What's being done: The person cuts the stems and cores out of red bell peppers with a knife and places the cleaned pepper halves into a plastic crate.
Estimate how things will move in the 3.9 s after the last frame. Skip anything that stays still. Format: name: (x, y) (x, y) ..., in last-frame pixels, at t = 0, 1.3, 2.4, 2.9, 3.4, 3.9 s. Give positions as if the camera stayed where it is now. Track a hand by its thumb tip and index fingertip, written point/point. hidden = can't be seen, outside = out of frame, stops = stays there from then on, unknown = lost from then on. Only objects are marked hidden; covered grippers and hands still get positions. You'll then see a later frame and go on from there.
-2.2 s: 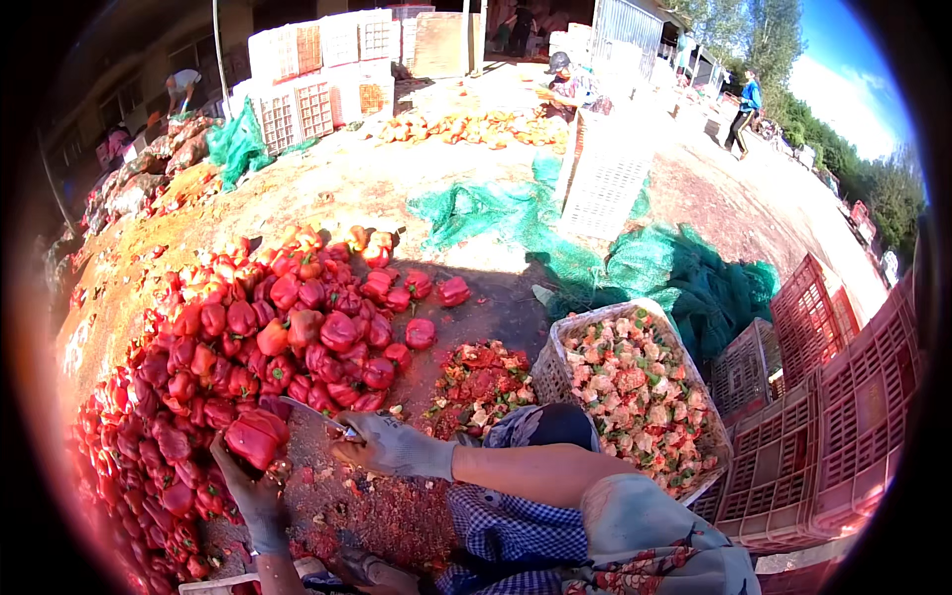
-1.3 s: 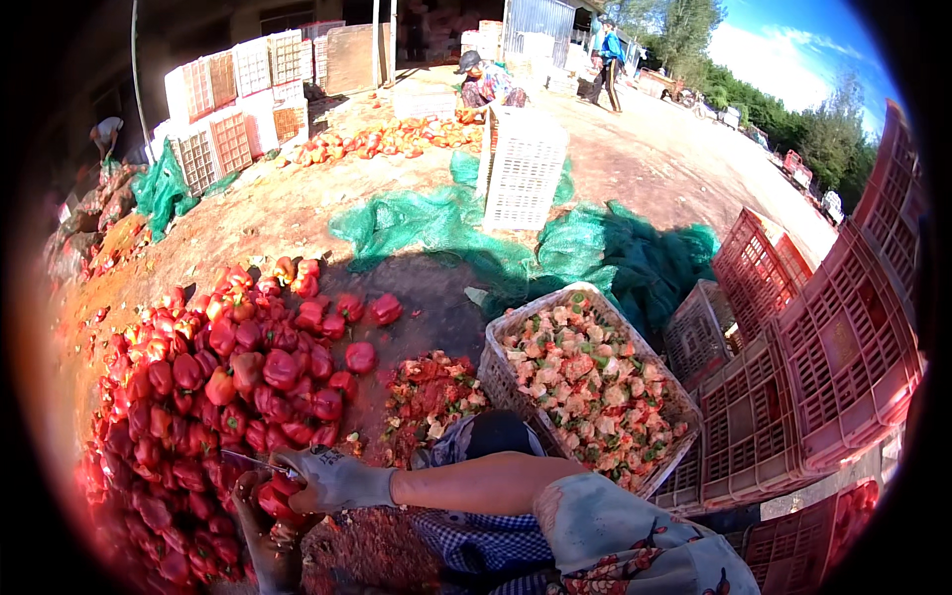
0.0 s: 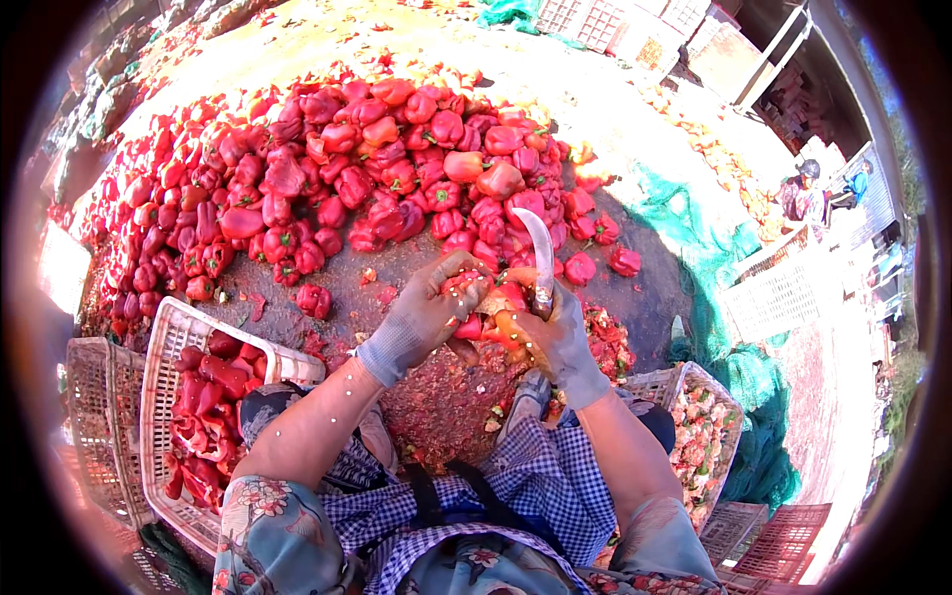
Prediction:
curved knife: (541, 256) (559, 226) (471, 260) (539, 259) (554, 247) (467, 281)
red bell pepper: (483, 309) (416, 242) (471, 318) (508, 333) (496, 347) (464, 339)
left hand: (486, 280)/(493, 278) (393, 205)/(392, 203) (474, 273)/(482, 279) (514, 294)/(510, 298) (499, 298)/(503, 295) (471, 296)/(475, 289)
right hand: (510, 313)/(507, 280) (487, 264)/(501, 231) (476, 314)/(482, 275) (520, 318)/(520, 294) (527, 310)/(510, 299) (473, 326)/(479, 284)

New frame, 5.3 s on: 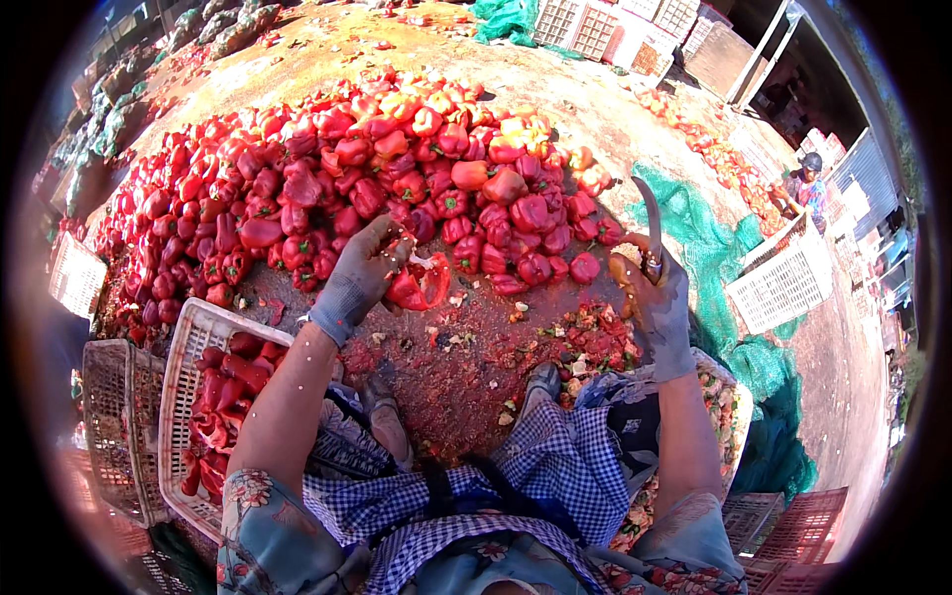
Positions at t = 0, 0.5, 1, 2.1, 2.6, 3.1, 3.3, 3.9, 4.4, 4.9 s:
curved knife: (653, 226) (756, 334) (629, 252) (556, 268) (516, 259) (541, 241) (520, 244) (540, 233) (545, 249) (596, 231)
large red bell pepper: hidden hidden hidden (505, 249) (485, 233) (462, 230) (496, 271) (490, 270) (469, 262) (457, 250)
left hand: (411, 243)/(408, 243) (249, 322)/(241, 305) (441, 277)/(430, 267) (508, 269)/(487, 232) (496, 258)/(472, 206) (465, 239)/(449, 213) (503, 295)/(488, 250) (488, 264)/(480, 241) (461, 243)/(458, 225) (463, 246)/(472, 231)
right hand: (624, 266)/(630, 249) (733, 362)/(737, 356) (596, 280)/(587, 281) (543, 310)/(547, 293) (493, 301)/(494, 292) (515, 287)/(519, 266) (517, 291)/(522, 245) (516, 280)/(518, 247) (515, 280)/(526, 246) (552, 268)/(549, 245)

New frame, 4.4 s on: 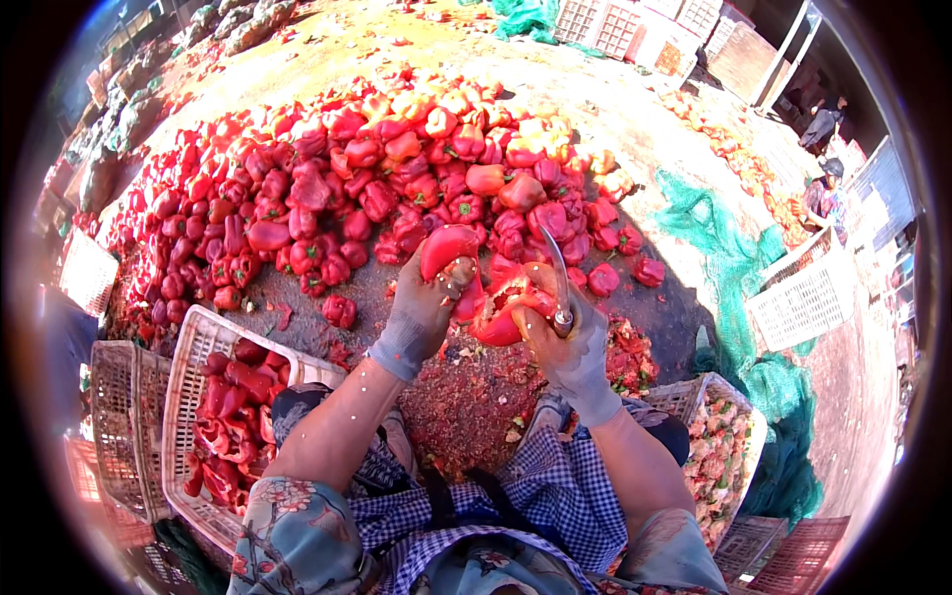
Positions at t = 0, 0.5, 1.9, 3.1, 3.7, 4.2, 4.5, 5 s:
curved knife: (559, 275) (617, 254) (594, 252) (494, 248) (495, 271) (494, 279) (503, 279) (481, 275)
large red bell pepper: (476, 286) (463, 272) (504, 311) (450, 261) (478, 276) (480, 285) (478, 284) (468, 278)
left hand: (468, 264)/(466, 243) (468, 272)/(481, 250) (496, 336)/(506, 282) (418, 240)/(455, 231) (463, 252)/(483, 246) (477, 258)/(491, 252) (475, 261)/(495, 258) (464, 251)/(482, 253)
right hand: (525, 309)/(539, 271) (567, 295)/(565, 267) (550, 299)/(551, 268) (480, 298)/(483, 260) (475, 332)/(484, 308) (482, 339)/(492, 310) (485, 344)/(485, 323) (472, 342)/(479, 306)

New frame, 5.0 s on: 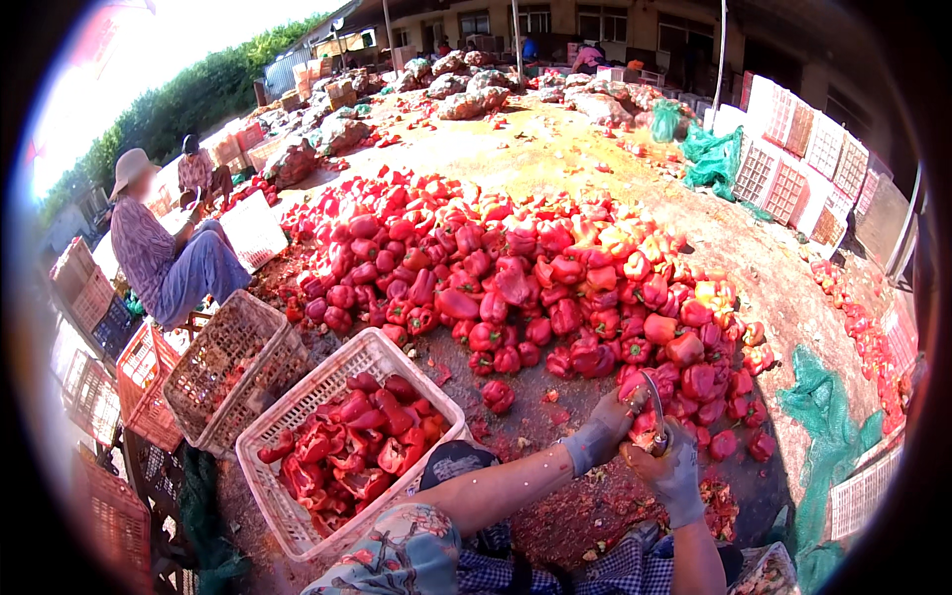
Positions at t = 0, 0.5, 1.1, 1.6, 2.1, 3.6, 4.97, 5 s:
curved knife: (656, 408) (654, 412) (669, 406) (678, 411) (824, 485) (787, 429) (775, 433) (774, 431)
large red bell pepper: (641, 408) (641, 411) (641, 399) (656, 401) (619, 358) hidden hidden hidden
left hand: (645, 385)/(653, 391) (643, 391)/(646, 392) (646, 390)/(641, 381) (660, 394)/(654, 378) (582, 335)/(633, 333) (662, 377)/(672, 342) (678, 383)/(672, 358) (679, 383)/(671, 357)
right hand: (625, 457)/(647, 430) (623, 451)/(635, 439) (639, 442)/(639, 447) (661, 446)/(656, 450) (791, 512)/(785, 511) (751, 438)/(745, 439) (737, 446)/(732, 443) (737, 447)/(732, 443)

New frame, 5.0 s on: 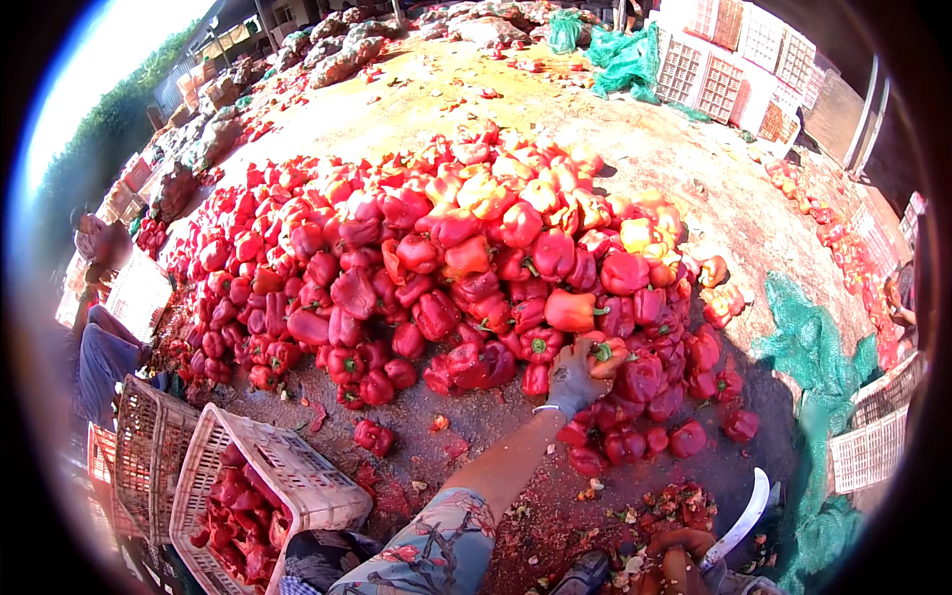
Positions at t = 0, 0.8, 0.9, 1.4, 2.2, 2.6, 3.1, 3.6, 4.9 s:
curved knife: (744, 518) (587, 563) (580, 559) (529, 521) (526, 564) (551, 559) (530, 555) (571, 559) (610, 553)
orange-red bell pepper: (601, 354) outside outside (466, 565) outside outside outside outside outside
left hand: (616, 379)/(599, 343) (528, 569)/(516, 547) (519, 574)/(500, 561) (481, 560)/(446, 494) (493, 587)/(497, 533) outside/(499, 552) outside/(488, 557) outside/(485, 552) outside/(463, 555)
right hand: (680, 543)/(676, 530) outside/(554, 588) (538, 594)/(546, 585) (525, 565)/(525, 556) outside/(551, 554) outside/(551, 559) (522, 586)/(542, 552) outside/(542, 557) outside/(548, 547)

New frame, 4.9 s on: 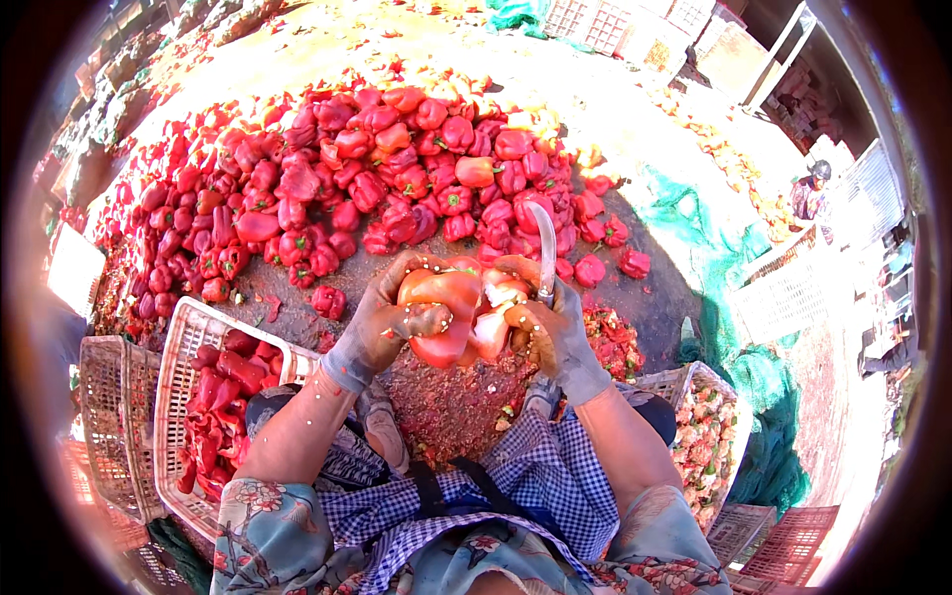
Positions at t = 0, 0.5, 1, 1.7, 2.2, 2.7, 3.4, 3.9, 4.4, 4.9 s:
curved knife: (546, 250) (516, 241) (592, 249) (566, 239) (519, 248) (549, 236) (570, 226) (579, 218) (544, 161) (533, 223)
orange-red bell pepper: (449, 312) (434, 295) (379, 236) (454, 290) (459, 305) (458, 310) (459, 309) (443, 297) (476, 271) (503, 272)
orange-red pepper half: (503, 305) (488, 294) (506, 280) (511, 275) (495, 280) (500, 295) (505, 281) (537, 267) (332, 257) hidden
left hand: (448, 321)/(445, 270) (441, 295)/(427, 252) (322, 209)/(357, 198) (456, 275)/(432, 255) (475, 287)/(441, 272) (475, 293)/(449, 276) (475, 286)/(454, 272) (454, 276)/(436, 264) (442, 236)/(472, 235) (524, 296)/(494, 233)
right hand: (511, 308)/(501, 270) (480, 301)/(489, 254) (525, 280)/(542, 246) (522, 280)/(540, 239) (494, 288)/(510, 247) (517, 276)/(510, 257) (522, 275)/(527, 238) (552, 260)/(563, 227) (506, 223)/(496, 201) (541, 251)/(505, 270)

